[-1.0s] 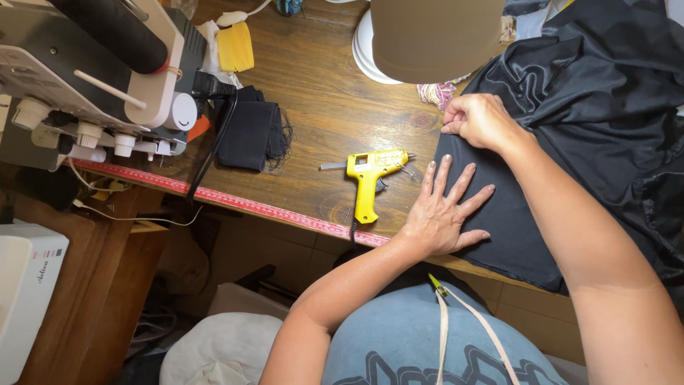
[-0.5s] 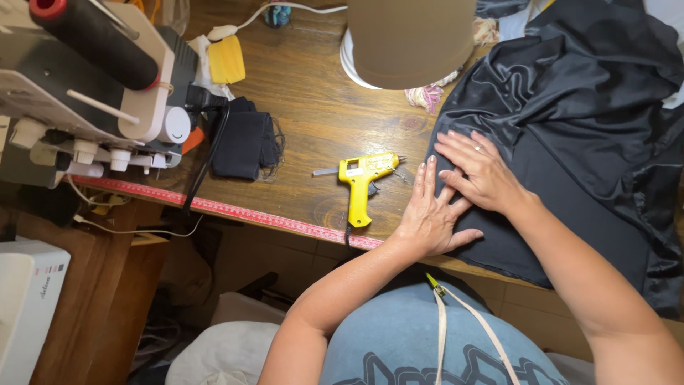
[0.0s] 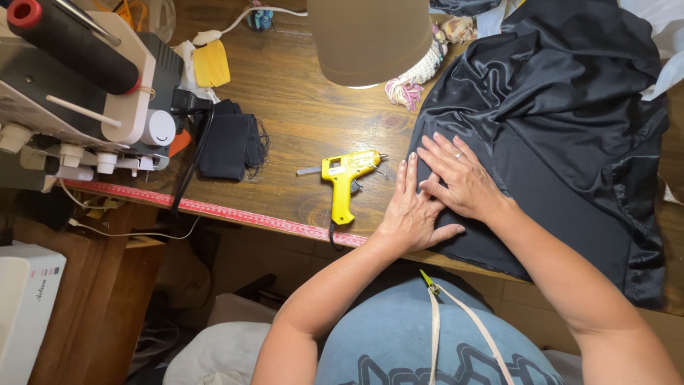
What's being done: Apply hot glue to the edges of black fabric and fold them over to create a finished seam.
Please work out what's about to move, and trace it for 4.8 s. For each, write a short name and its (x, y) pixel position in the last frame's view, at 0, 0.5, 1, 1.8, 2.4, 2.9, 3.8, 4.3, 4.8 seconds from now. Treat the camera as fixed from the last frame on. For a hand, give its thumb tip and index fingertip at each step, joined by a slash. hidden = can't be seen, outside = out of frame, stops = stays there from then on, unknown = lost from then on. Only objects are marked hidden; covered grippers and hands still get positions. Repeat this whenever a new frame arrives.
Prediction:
black satin fabric: (548, 144) (550, 145) (558, 146) (543, 130) (543, 130) (536, 128) (532, 133) stops
left hand: (463, 231)/(458, 183) (466, 232)/(464, 179) (454, 167)/(438, 135) (456, 171)/(450, 139) (454, 168)/(448, 137) (453, 169)/(444, 145) (407, 117)/(399, 113) (410, 120)/(405, 115) (408, 126)/(401, 113)
right hand: (418, 185)/(419, 152) (473, 141)/(470, 131) (481, 146)/(479, 137) (452, 92)/(454, 85) (432, 60)/(436, 62) (426, 111)/(427, 108) (428, 111)/(430, 113) (430, 113)/(431, 116) (426, 117)/(427, 120)

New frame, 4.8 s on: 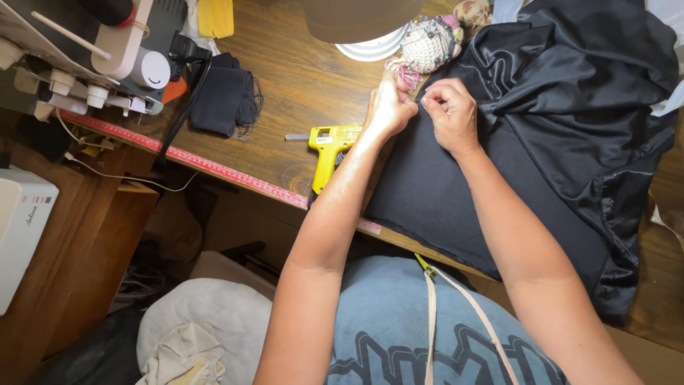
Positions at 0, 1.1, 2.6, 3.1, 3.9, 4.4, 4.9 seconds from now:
black satin fabric: (531, 132) (528, 130) (530, 128) (530, 148) stops
left hand: (407, 104)/(402, 90) (402, 106)/(407, 88) (407, 98)/(409, 79) (454, 169)/(439, 118) (457, 231)/(469, 182) (474, 281)/(492, 235) (482, 276)/(496, 229)
right hand: (426, 97)/(426, 100) (424, 97)/(424, 100) (429, 94)/(423, 95) (455, 192)/(466, 173) (487, 294)/(519, 299) (513, 292)/(524, 299) (513, 276)/(519, 273)

